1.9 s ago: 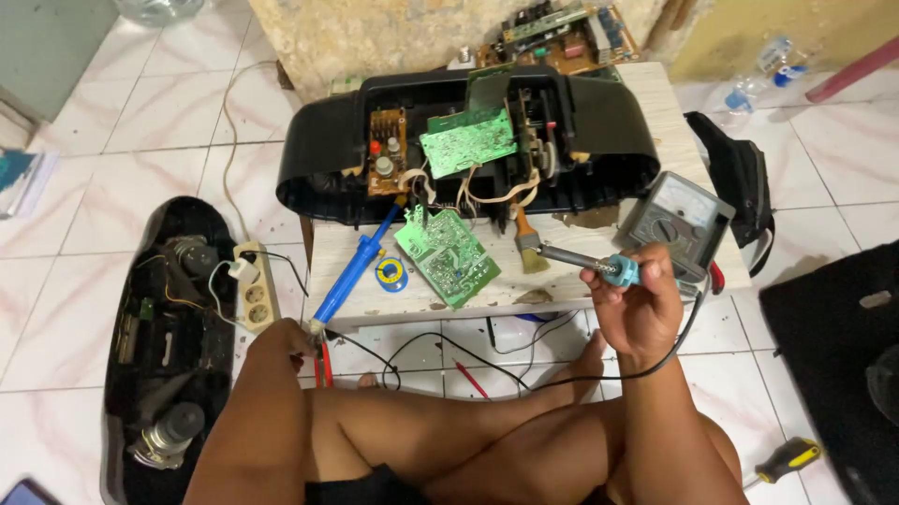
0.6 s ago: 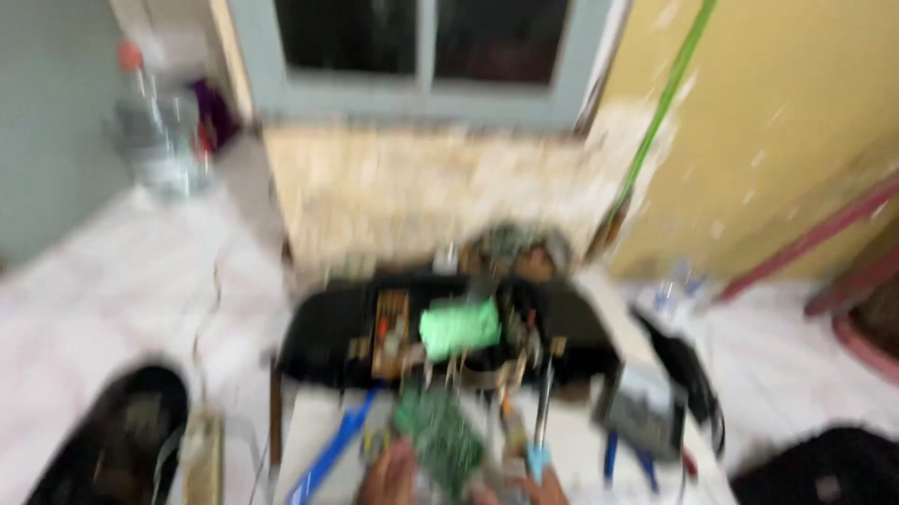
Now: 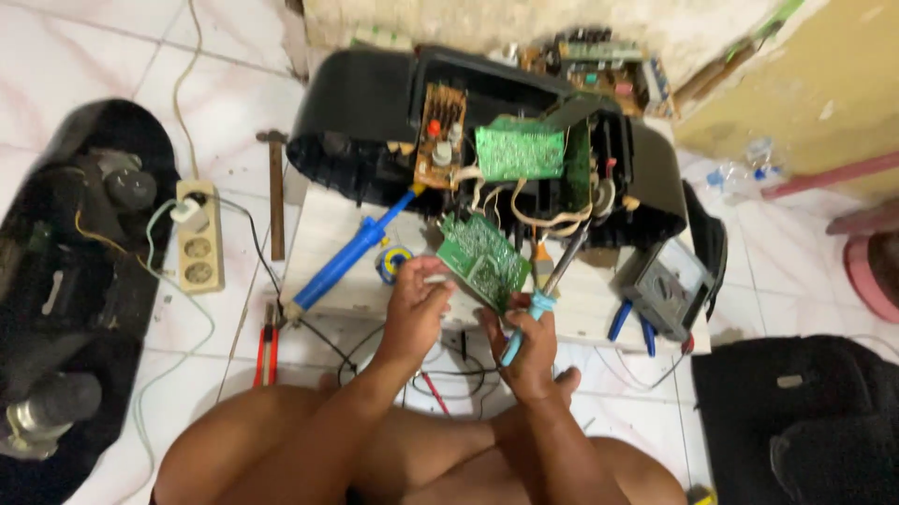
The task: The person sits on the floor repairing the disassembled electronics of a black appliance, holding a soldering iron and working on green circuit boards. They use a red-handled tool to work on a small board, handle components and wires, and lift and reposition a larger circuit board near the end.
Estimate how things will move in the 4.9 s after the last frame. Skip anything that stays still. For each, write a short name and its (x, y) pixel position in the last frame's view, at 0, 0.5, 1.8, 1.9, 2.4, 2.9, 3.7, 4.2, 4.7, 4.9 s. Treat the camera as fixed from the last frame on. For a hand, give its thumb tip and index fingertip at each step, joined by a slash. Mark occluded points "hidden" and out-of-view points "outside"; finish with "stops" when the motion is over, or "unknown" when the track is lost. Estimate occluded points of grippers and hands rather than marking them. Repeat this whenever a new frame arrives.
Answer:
light blue soldering iron: (545, 296) (567, 307) (587, 307) (584, 308) (588, 310) (578, 314) (550, 302) stops
dark green circuit board: (483, 261) (468, 274) (474, 270) (473, 273) (482, 269) (499, 272) (527, 260) stops
left hand: (448, 290)/(439, 263) (451, 288)/(441, 253) (489, 303)/(494, 287) (490, 300)/(494, 286) (497, 301)/(498, 290) (497, 297)/(497, 290) (479, 293)/(476, 289) (481, 290)/(480, 285) (483, 296)/(479, 292) (480, 299)/(477, 297)
right hand: (491, 316)/(516, 315) (505, 326)/(531, 327) (515, 320)/(568, 324) (511, 323)/(564, 327) (514, 326)/(561, 331) (512, 330)/(544, 335) (509, 324)/(523, 326) (512, 327)/(525, 328) stops

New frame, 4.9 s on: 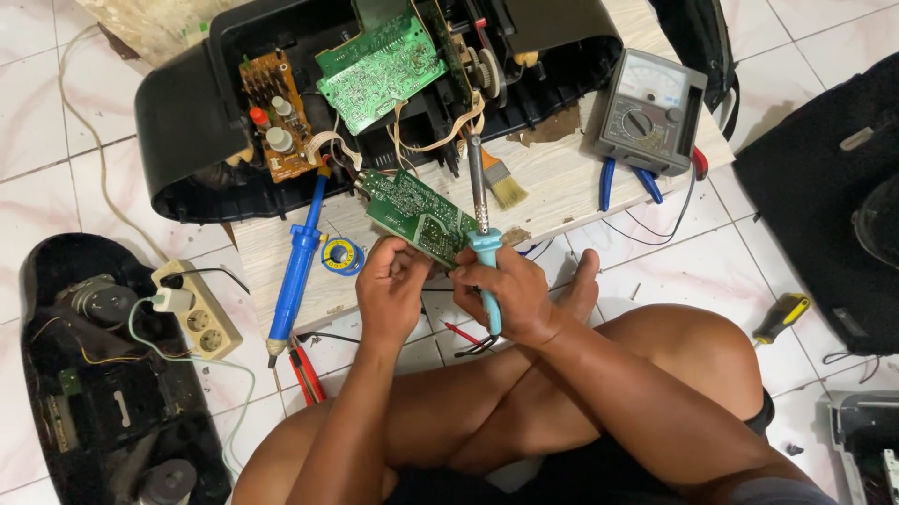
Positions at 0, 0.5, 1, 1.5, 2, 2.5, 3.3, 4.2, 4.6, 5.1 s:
light blue soldering iron: (483, 233) (486, 231) (482, 235) (484, 233) (483, 234) (480, 236) (524, 237) stops
left hand: (427, 254)/(423, 253) (422, 250)/(420, 246) (425, 250)/(427, 247) (424, 251)/(424, 248) (421, 251)/(418, 249) (432, 252)/(432, 250) (425, 310)/(416, 299) (431, 307)/(422, 303) (439, 309)/(427, 303) (442, 310)/(430, 300)
right hand: (456, 276)/(460, 273) (458, 275)/(461, 274) (458, 276)/(461, 271) (459, 277)/(461, 270) (457, 280)/(459, 272) (458, 277)/(458, 270) (466, 298)/(499, 293) (471, 314)/(504, 299) (477, 316)/(513, 300) (474, 316)/(513, 299)

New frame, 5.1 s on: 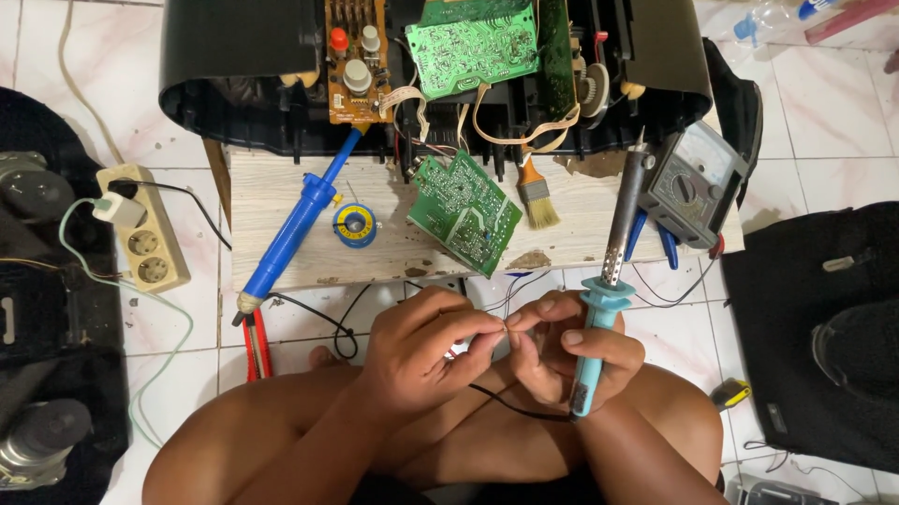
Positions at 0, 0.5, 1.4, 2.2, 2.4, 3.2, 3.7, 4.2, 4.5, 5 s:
light blue soldering iron: (610, 285) (601, 280) (635, 263) (571, 251) (548, 249) (490, 234) (496, 233) outside (175, 131) (210, 130)
left hand: (495, 332)/(494, 320) (491, 334)/(491, 325) (456, 324)/(455, 318) (453, 304)/(448, 295) (461, 307)/(458, 298) (475, 319)/(476, 307) (473, 312)/(466, 288) outside (186, 173)/(187, 171) (221, 149)/(215, 160)
right hand: (515, 345)/(581, 344) (512, 341)/(574, 339) (703, 284)/(653, 285) (543, 308)/(559, 289) (541, 329)/(524, 285) (496, 323)/(501, 303) (527, 300)/(522, 295) (536, 280)/(532, 278) (528, 271)/(528, 272) (481, 281)/(487, 281)

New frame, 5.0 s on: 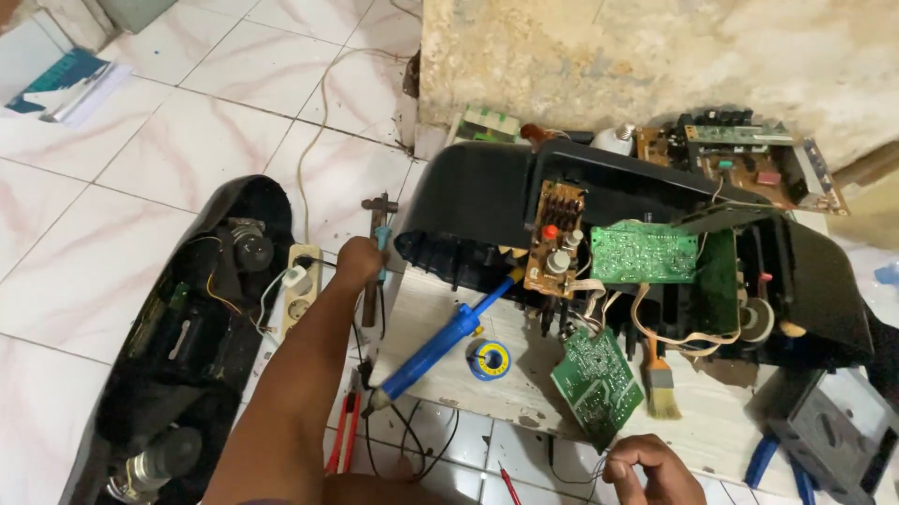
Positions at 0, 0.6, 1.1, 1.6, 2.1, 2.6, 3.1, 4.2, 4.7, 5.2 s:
left hand: (384, 258)/(375, 264) (353, 411)/(343, 399) outside outside outside outside outside unknown
right hand: (613, 463)/(619, 465) outside outside outside outside outside (730, 461)/(746, 460) unknown

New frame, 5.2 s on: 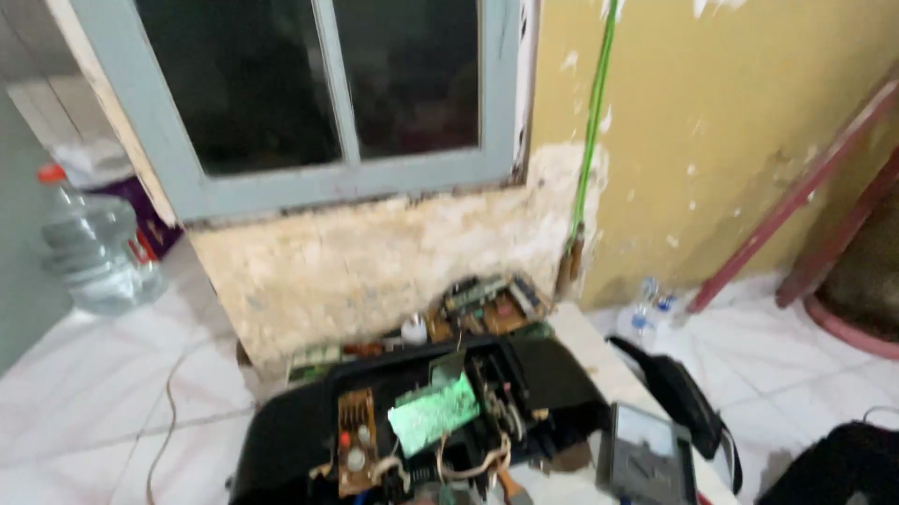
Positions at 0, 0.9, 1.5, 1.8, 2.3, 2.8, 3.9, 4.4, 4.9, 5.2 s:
left hand: (405, 486)/(430, 484) outside outside outside outside outside outside outside stops
right hand: (503, 504)/(506, 476) outside outside outside outside outside outside outside outside outside

